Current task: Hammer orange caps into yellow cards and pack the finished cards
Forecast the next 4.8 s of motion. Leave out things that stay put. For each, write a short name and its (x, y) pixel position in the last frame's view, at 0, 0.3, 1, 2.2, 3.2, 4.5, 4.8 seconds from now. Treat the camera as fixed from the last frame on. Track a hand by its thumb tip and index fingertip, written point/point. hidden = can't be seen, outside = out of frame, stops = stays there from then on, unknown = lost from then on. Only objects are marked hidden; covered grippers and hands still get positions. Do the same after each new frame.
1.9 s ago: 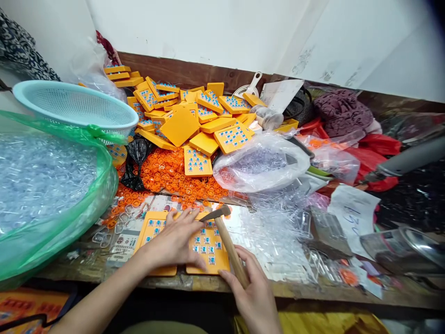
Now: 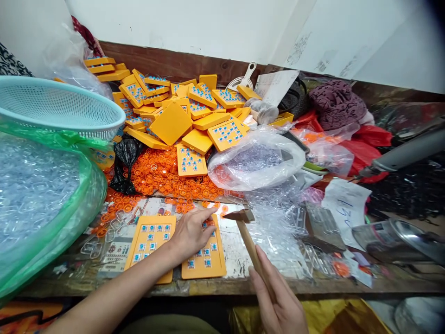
wooden-handled hammer: (251, 249) (238, 247) (253, 250) (243, 250) (239, 238) (223, 243) (230, 245)
small orange cap: hidden hidden hidden (197, 208) (197, 226) stops
small orange cap: hidden hidden hidden hidden (197, 209) (189, 226) (190, 226)
left hand: (212, 226)/(215, 209) (210, 226)/(216, 206) (208, 221)/(211, 224) (195, 209)/(198, 211) (194, 213)/(202, 210) (188, 229)/(193, 204) (186, 216)/(192, 208)
right hand: (254, 275)/(255, 248) (247, 272)/(242, 245) (254, 269)/(255, 250) (245, 271)/(243, 247) (240, 259)/(238, 234) (228, 270)/(222, 243) (233, 265)/(231, 240)

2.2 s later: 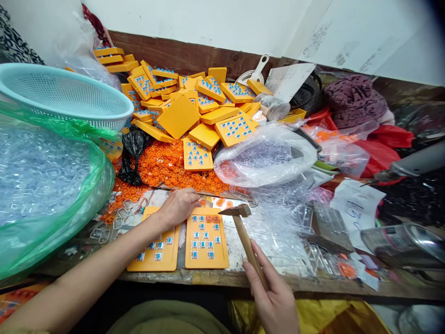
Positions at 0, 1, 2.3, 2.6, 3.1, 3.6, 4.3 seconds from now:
wooden-handled hammer: (247, 244) (244, 232) (227, 236) (234, 238) (247, 247) (253, 253) (249, 256)
small orange cap: (202, 201) (201, 218) stops
small orange cap: hidden (202, 202) (194, 218) stops
small orange cap: hidden hidden hidden hidden (199, 199) (222, 223) (217, 225)
left hand: (199, 202)/(203, 204) (199, 205)/(206, 204) (193, 221)/(198, 198) (191, 209)/(197, 201) (194, 205)/(200, 204) (213, 230)/(222, 230) (213, 223)/(220, 211)
right hand: (248, 264)/(247, 242) (244, 252)/(243, 229) (231, 261)/(227, 236) (237, 257)/(235, 234) (246, 266)/(247, 245) (253, 273)/(253, 252) (253, 279)/(250, 254)

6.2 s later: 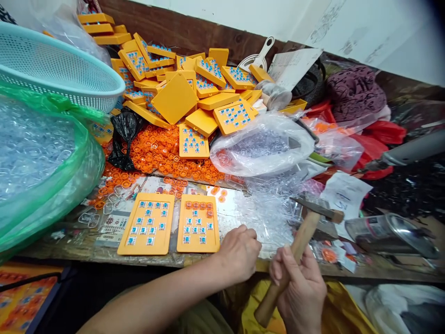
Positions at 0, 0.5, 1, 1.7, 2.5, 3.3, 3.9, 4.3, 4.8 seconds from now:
wooden-handled hammer: (299, 247) (241, 248) (229, 241) (227, 240) (235, 240) (221, 247) (211, 247) (222, 246) (245, 255)
small orange cap: (257, 247) (199, 218) (199, 219) stops
small orange cap: hidden hidden hidden hidden (176, 186) (187, 225) stops
left hand: (254, 254)/(255, 257) (198, 220)/(203, 208) (197, 222)/(199, 206) (194, 216)/(193, 199) (174, 186)/(178, 187) (186, 228)/(192, 214) (183, 231)/(189, 211) (172, 189)/(174, 190) (175, 195)/(177, 196)
right hand: (280, 245)/(288, 245) (245, 264)/(244, 248) (236, 265)/(234, 239) (231, 261)/(229, 238) (232, 257)/(236, 236) (227, 270)/(226, 246) (226, 273)/(215, 246) (229, 269)/(225, 243) (244, 275)/(250, 251)

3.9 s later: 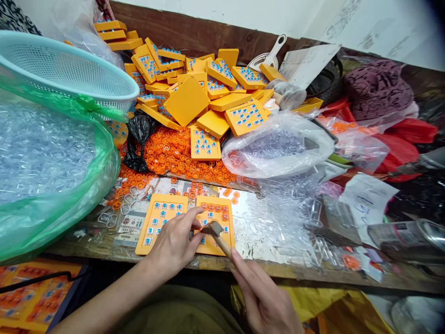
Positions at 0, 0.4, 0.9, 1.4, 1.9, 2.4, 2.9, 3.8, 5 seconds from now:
wooden-handled hammer: (227, 251) (240, 250) (263, 260) (250, 262) (244, 259) (246, 260) (261, 261) (254, 259) (237, 258)
small orange cap: hidden hidden (190, 193) (214, 232) (212, 237) (209, 241) (210, 243) (212, 245) hidden
left hand: (197, 234)/(203, 214) (184, 191)/(187, 192) (188, 197)/(190, 199) (214, 237)/(218, 238) (203, 225)/(206, 210) (180, 193)/(184, 195) (218, 234)/(228, 220) (207, 246)/(219, 236) (209, 234)/(215, 209)
right hand: (244, 279)/(233, 250) (247, 275)/(243, 248) (263, 281)/(269, 257) (254, 284)/(255, 260) (252, 282)/(249, 255) (253, 285)/(253, 261) (263, 284)/(266, 261) (254, 279)/(258, 255) (248, 285)/(242, 256)

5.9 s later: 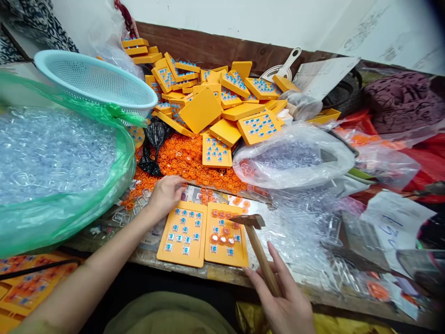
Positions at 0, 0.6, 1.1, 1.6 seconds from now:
wooden-handled hammer: (260, 252) (262, 264) (265, 270) (256, 278)
left hand: (182, 187)/(186, 185) (187, 189)/(190, 191) (188, 193)/(190, 192) (207, 231)/(215, 213)
right hand: (252, 268)/(269, 244) (256, 277)/(269, 256) (259, 285)/(269, 263) (258, 299)/(260, 275)

